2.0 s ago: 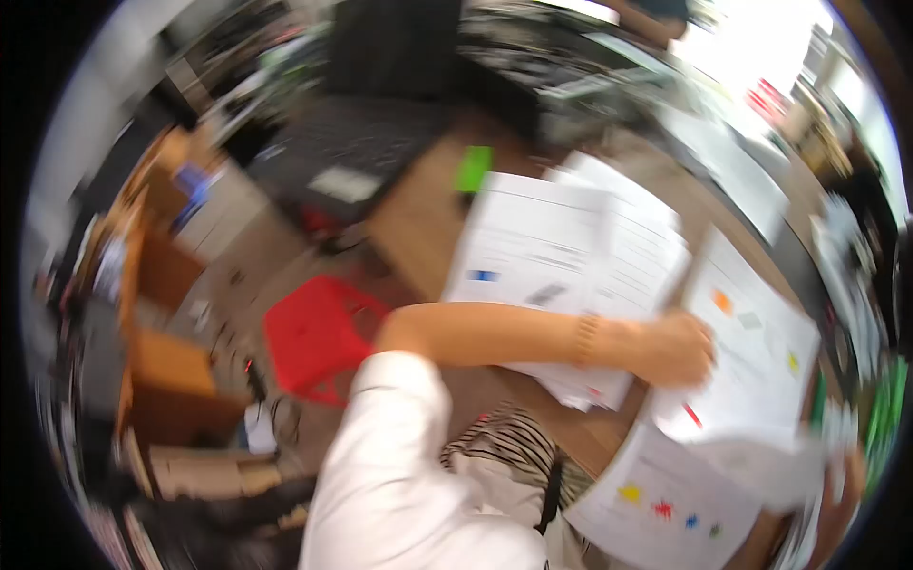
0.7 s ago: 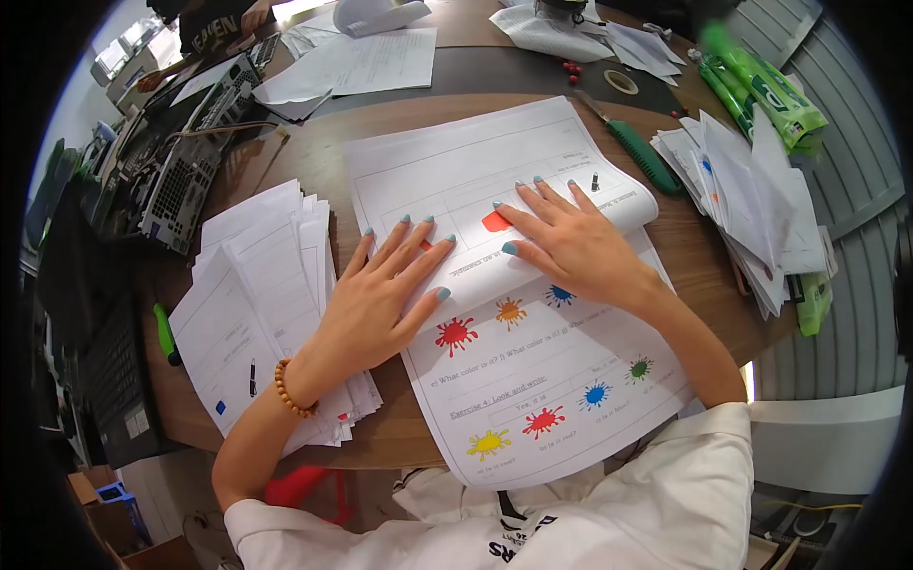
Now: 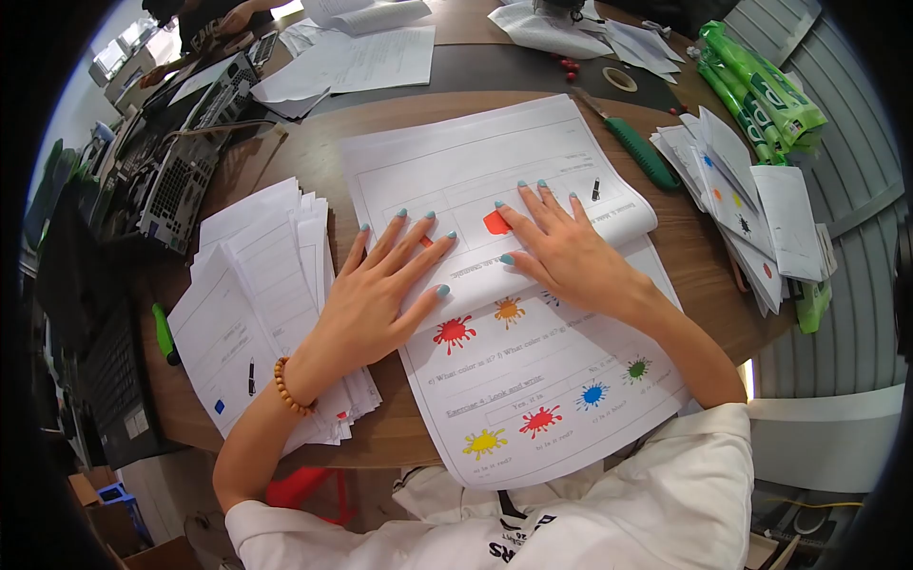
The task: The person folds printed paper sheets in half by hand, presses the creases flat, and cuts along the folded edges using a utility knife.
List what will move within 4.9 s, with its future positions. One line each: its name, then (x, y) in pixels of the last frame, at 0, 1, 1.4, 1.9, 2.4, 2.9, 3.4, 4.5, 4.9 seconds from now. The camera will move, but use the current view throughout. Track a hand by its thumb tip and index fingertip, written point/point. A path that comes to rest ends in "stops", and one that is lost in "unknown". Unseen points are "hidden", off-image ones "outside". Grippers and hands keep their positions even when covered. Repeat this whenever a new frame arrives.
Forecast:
worksheet with school items and paint splats: (488, 192) (501, 192) (494, 196) (494, 195) (497, 192) (479, 185) (430, 219) stops
left hand: (432, 293)/(445, 240) (442, 308)/(482, 288) (442, 304)/(476, 268) (439, 296)/(463, 242) (442, 316)/(479, 278) (444, 327)/(483, 298) (399, 357)/(403, 313) (436, 329)/(437, 236) unknown
right hand: (510, 259)/(504, 211) (509, 327)/(527, 251) (552, 322)/(590, 256) (456, 386)/(459, 316) (643, 269)/(616, 256) (552, 242)/(558, 187) (511, 317)/(461, 300) (487, 325)/(432, 314) (526, 334)/(509, 264)

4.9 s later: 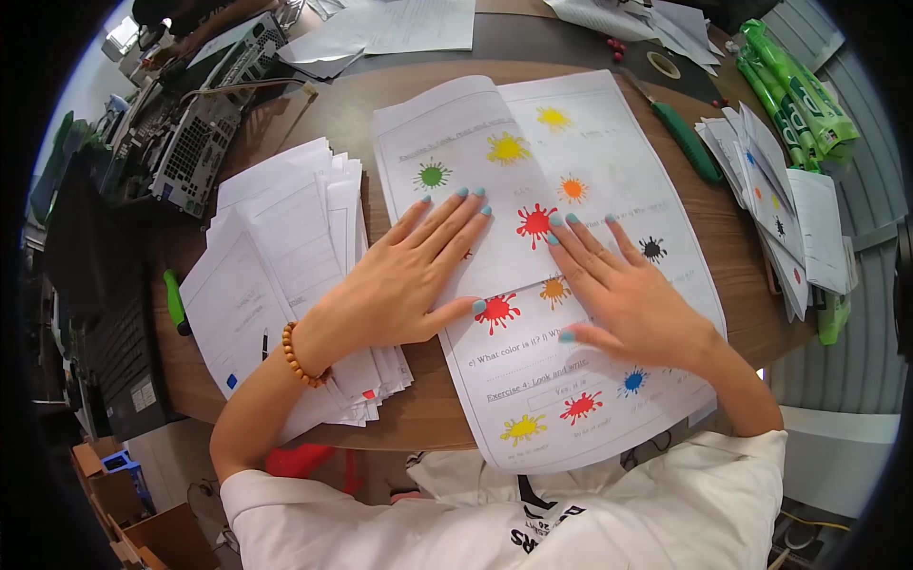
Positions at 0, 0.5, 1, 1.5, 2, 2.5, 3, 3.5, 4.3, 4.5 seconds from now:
worksheet with school items and paint splats: (468, 185) (471, 192) (476, 187) (466, 179) (779, 195) (772, 188) stops
worksheet with rows of colorful paint splats: (549, 299) (549, 299) (549, 299) (549, 299) (549, 299) (571, 269) (565, 282) (581, 231) (536, 178) (535, 173)
right hand: (569, 317)/(557, 241) (476, 118)/(467, 97) (591, 292)/(570, 249) (547, 200)/(547, 211) (809, 231)/(814, 233) (685, 439)/(674, 425) (690, 442)/(706, 435) (663, 200)/(664, 182) (572, 250)/(569, 199) (570, 251)/(567, 199)

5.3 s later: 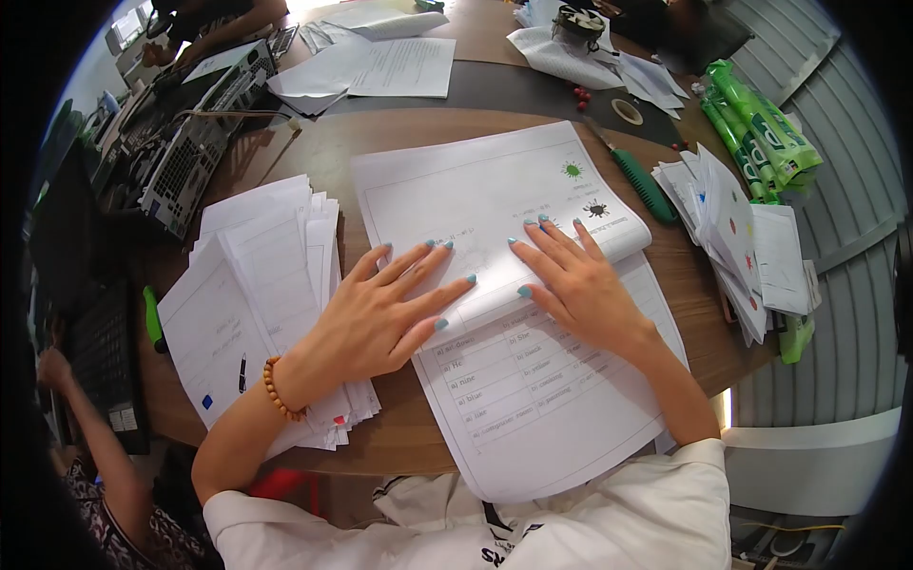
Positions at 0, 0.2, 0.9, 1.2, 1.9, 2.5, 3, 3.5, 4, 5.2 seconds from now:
worksheet with rows of colorful paint splats: (496, 221) (492, 229) (514, 235) (504, 235) (510, 237) (501, 232) (435, 250) (446, 247) (450, 249) (456, 255)
left hand: (438, 330)/(465, 283) (426, 316)/(465, 284) (422, 316)/(461, 284) (421, 314)/(462, 283) (425, 314)/(463, 282) (432, 329)/(467, 294) (429, 369)/(418, 305) (431, 360)/(454, 335) (422, 347)/(435, 339) (442, 395)/(478, 342)
right hand: (523, 289)/(519, 244) (533, 294)/(519, 243) (542, 355)/(566, 285) (609, 295)/(644, 254) (546, 365)/(513, 342) (565, 264)/(568, 245) (528, 306)/(488, 272) (526, 312)/(491, 274) (549, 329)/(502, 289) (472, 197)/(457, 171)

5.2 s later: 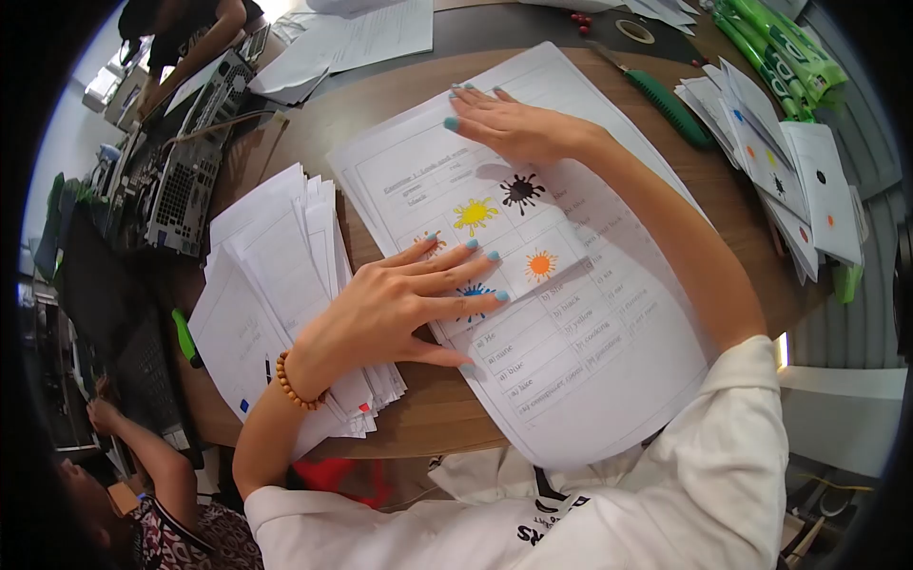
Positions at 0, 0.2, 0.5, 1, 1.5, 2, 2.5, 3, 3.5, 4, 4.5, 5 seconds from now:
worksheet with rows of colorful paint splats: (454, 214) (452, 216) (462, 216) (460, 197) (772, 147) stops
worksheet with word table and text exercises: (571, 299) (571, 299) (571, 299) (571, 299) (571, 299) (556, 254) (567, 282) (549, 221) (501, 177) stops
left hand: (467, 368)/(499, 305) (471, 348)/(496, 300) (471, 353)/(498, 300) (463, 371)/(503, 309) (460, 348)/(497, 275) (455, 318)/(477, 250) (464, 333)/(483, 268) (367, 350)/(345, 216) (446, 291)/(459, 228) (424, 269)/(439, 215) (465, 310)/(476, 244) (457, 304)/(475, 243)
right hand: (475, 146)/(454, 122) (507, 196)/(489, 146) (610, 313)/(588, 248) (553, 200)/(560, 196) (798, 217)/(808, 185) (682, 422)/(669, 405) (715, 450)/(714, 441) (578, 121)/(587, 115) (511, 229)/(497, 177) (529, 254)/(513, 202) (528, 247)/(510, 198) (528, 244)/(507, 195)

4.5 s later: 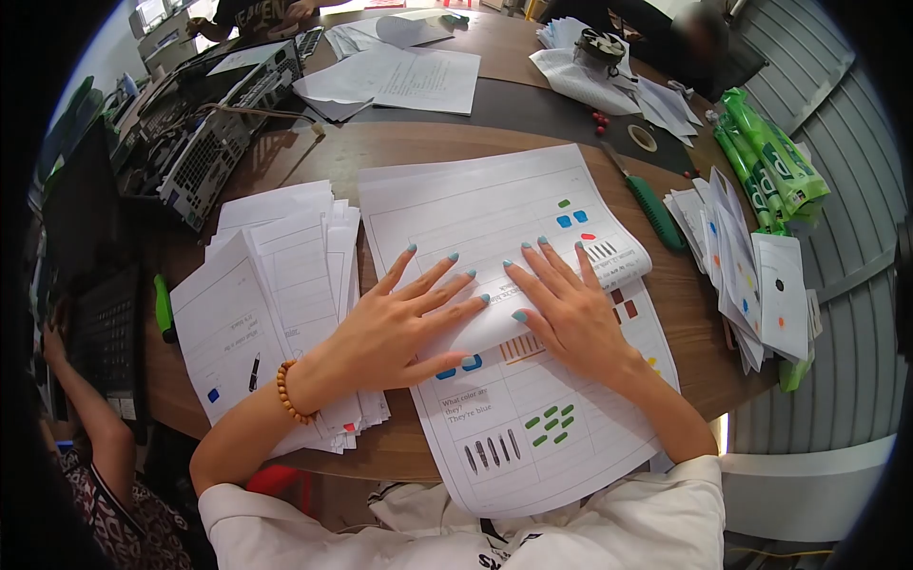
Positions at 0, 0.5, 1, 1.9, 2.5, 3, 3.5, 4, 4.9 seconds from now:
worksheet with word table and text exercises: (499, 242) (499, 241) (499, 239) (506, 245) (514, 238) (508, 238) (502, 237) (501, 239) (431, 268)
left hand: (461, 354)/(482, 300) (452, 348)/(479, 299) (459, 349)/(473, 297) (451, 337)/(477, 298) (437, 325)/(478, 297) unknown
right hand: (521, 312)/(515, 268) (520, 309)/(512, 265) (513, 310)/(509, 260) (575, 330)/(616, 286) (483, 416)/(499, 353) (636, 324)/(612, 315) (566, 285)/(569, 259) (559, 280)/(571, 255) (487, 345)/(439, 320)

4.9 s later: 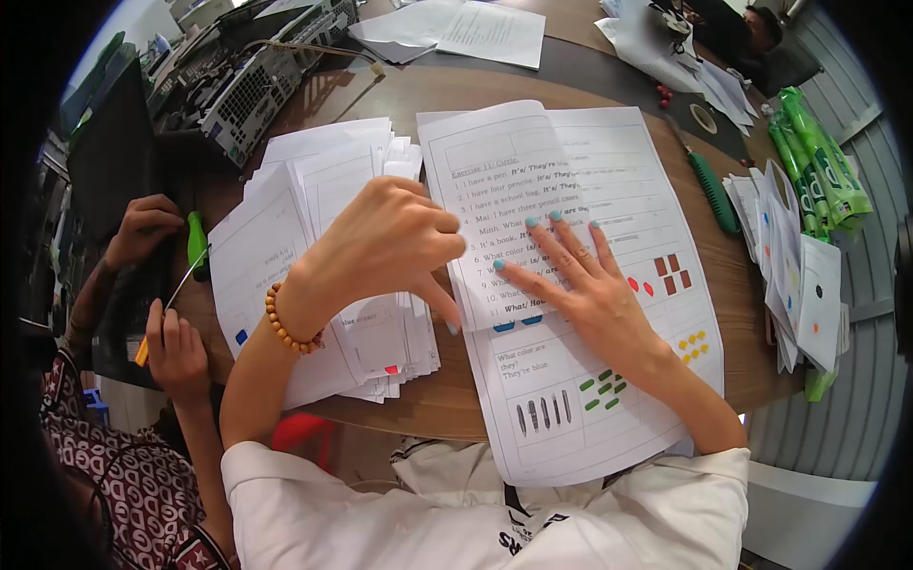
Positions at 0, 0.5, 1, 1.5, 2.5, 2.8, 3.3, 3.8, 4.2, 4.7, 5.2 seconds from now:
worksheet with word table and text exercises: (499, 214) (498, 209) (513, 207) (514, 213) (628, 180) (879, 243) (785, 246) (788, 256) stops
worksheet with groups of colored stationery pictures: (592, 342) (592, 342) (592, 342) (592, 342) (592, 342) (592, 342) (592, 342) (592, 342) (580, 301) (614, 288) (575, 229)
left hand: (438, 311)/(408, 259) (506, 335)/(533, 232) (505, 314)/(535, 241) (501, 312)/(535, 236) (502, 318)/(534, 215) (504, 322)/(536, 228) (500, 314)/(537, 236) (500, 309)/(532, 244) (499, 306)/(530, 248) (514, 276)/(532, 225) (517, 331)/(547, 264)
right hand: (546, 301)/(503, 268) (542, 306)/(505, 272) (571, 316)/(588, 246) (519, 142)/(517, 113) (680, 203)/(674, 195) (867, 282)/(864, 274) (794, 297)/(797, 273) (657, 457)/(645, 427) (700, 456)/(698, 445) (720, 268)/(722, 246) (614, 218)/(613, 166)

